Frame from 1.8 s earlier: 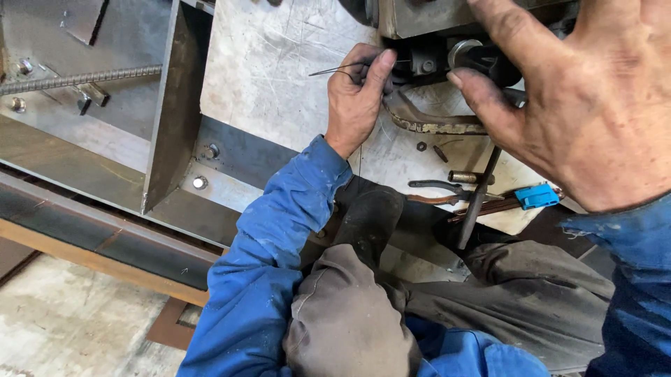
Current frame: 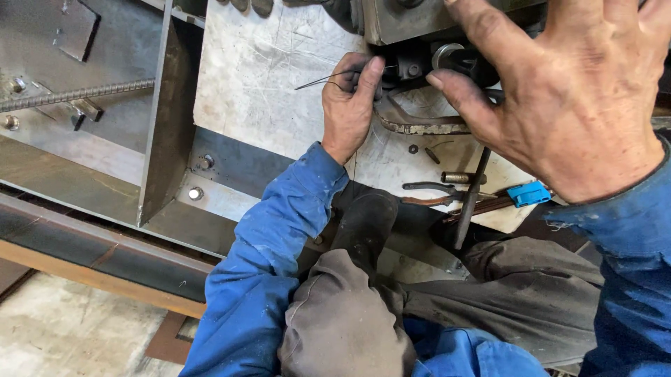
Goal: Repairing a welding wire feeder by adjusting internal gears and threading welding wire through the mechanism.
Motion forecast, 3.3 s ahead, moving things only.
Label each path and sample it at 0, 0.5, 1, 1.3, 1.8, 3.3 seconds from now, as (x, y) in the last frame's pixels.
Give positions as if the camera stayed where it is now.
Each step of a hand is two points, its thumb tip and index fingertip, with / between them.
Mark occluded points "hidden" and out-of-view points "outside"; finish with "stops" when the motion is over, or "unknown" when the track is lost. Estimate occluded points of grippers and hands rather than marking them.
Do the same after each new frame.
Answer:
thin welding wire: (335, 74) (334, 75) (334, 73) (331, 77) (329, 78) (281, 81)
left hand: (378, 63)/(378, 71) (374, 61)/(378, 67) (367, 59)/(373, 68) (361, 63)/(366, 68) (356, 64)/(363, 72) (329, 76)/(336, 79)

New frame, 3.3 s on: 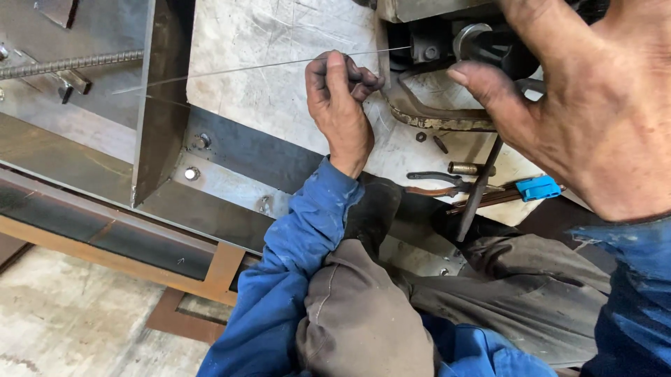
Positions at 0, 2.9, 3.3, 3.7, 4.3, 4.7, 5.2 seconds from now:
thin welding wire: (283, 63) (261, 74) (268, 73) (269, 75) (269, 76) (268, 75) (317, 70)
left hand: (336, 58)/(343, 62) (358, 58)/(368, 65) (357, 61)/(366, 64) (356, 62)/(365, 64) (356, 63)/(363, 64) (357, 63)/(364, 64) (361, 62)/(368, 63)
right hand: (490, 82)/(515, 4) (480, 71)/(498, 3) (474, 71)/outside (470, 73)/outside (472, 75)/(497, 3) (477, 79)/(501, 0) (515, 88)/outside

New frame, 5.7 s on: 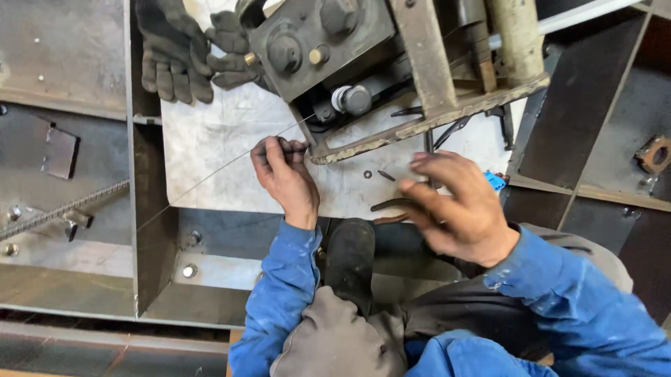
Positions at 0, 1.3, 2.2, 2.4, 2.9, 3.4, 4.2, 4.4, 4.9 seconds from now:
thin welding wire: (236, 159) (275, 192) stops
metal-framed wire feeder: (393, 58) (359, 49) (325, 53) (298, 16) stops
steel chipping hammer: (429, 147) (429, 147) (436, 154) (453, 160) (453, 118) (406, 125) (378, 153) (369, 149) (358, 163)
left hand: (269, 144)/(273, 143) (312, 63)/(293, 73) (205, 35)/(204, 19) (207, 85)/(211, 84) (286, 16)/outside (260, 3)/outside (363, 203)/(350, 180) (359, 220)/(353, 202) (371, 218)/(366, 224)
right hand: (412, 208)/(405, 182) (423, 187)/(426, 166) (432, 180)/(446, 173) (453, 182)/(462, 177) (453, 170)/(438, 160) (408, 160)/(397, 146) (363, 170)/(379, 155) (358, 170)/(360, 163) (476, 93)/(472, 77)

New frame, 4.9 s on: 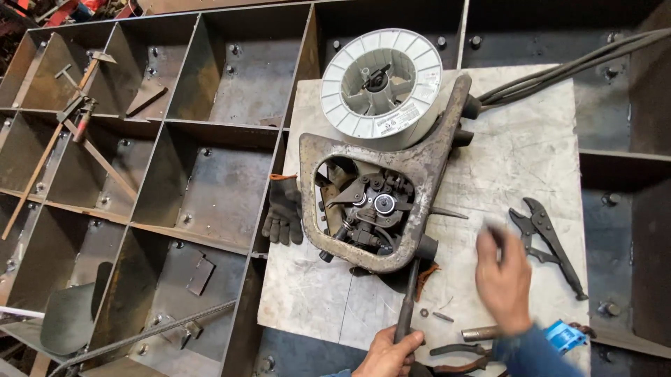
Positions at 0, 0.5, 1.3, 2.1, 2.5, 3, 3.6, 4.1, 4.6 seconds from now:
steel chipping hammer: (412, 285) (407, 287) (412, 285) (415, 273) (415, 273) (415, 270) (418, 276) (414, 268) (405, 281)
left hand: (420, 335)/(417, 343) (415, 339)/(411, 346) (424, 341)/(419, 352) (414, 324)/(407, 339) (416, 322)/(407, 334) (417, 317)/(411, 330) (418, 330)/(406, 343) (409, 322)/(400, 334) (409, 326)/(397, 339)
right hand: (482, 235)/(484, 226) (427, 216)/(431, 215) (421, 211)/(419, 208) (446, 205)/(449, 212) (447, 212)/(456, 218) (440, 202)/(448, 210) (441, 207)/(445, 207) (442, 205)/(438, 210) (442, 207)/(440, 213)

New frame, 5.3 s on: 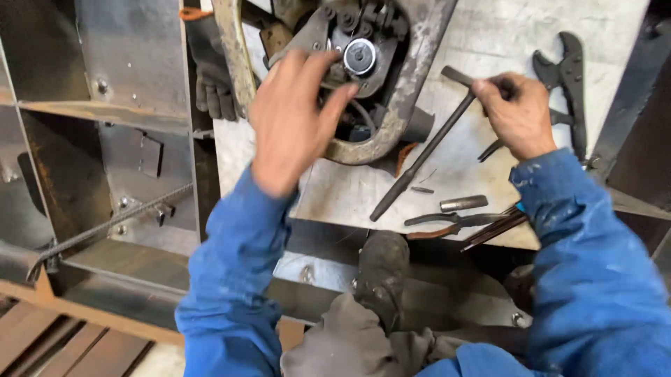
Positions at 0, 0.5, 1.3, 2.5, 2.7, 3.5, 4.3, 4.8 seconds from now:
steel chipping hammer: (442, 131) (436, 152) (434, 129) (400, 139) (400, 135) (394, 146) stops
round silver drive roller: (360, 55) (360, 55) (363, 44) stops
left hand: (354, 91)/(332, 58) (367, 64)/(346, 30) (366, 61)/(350, 20) (368, 65)/(348, 22) (368, 60)/(351, 22) (366, 60)/(348, 19) (367, 59)/(349, 18) (371, 62)/(349, 17)
right hand: (483, 81)/(489, 96) (453, 120)/(454, 103) (436, 129)/(421, 135) (407, 127)/(388, 144) (403, 116)/(399, 126) (409, 125)/(388, 154) (412, 122)/(392, 160) (410, 123)/(391, 142)

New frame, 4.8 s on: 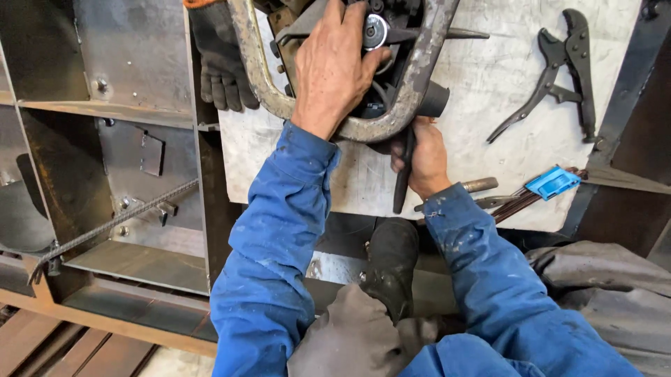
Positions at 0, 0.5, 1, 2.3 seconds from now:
steel chipping hammer: (409, 138) (404, 143) (444, 128) (496, 111)
round silver drive roller: (373, 31) (374, 32) (317, 10) (333, 60)
left hand: (383, 52)/(361, 6) (383, 51)/(361, 11) (327, 11)/outside (302, 40)/(326, 67)
right hand: (421, 114)/(402, 134) (418, 118)/(401, 151) (446, 134)/(423, 156) outside

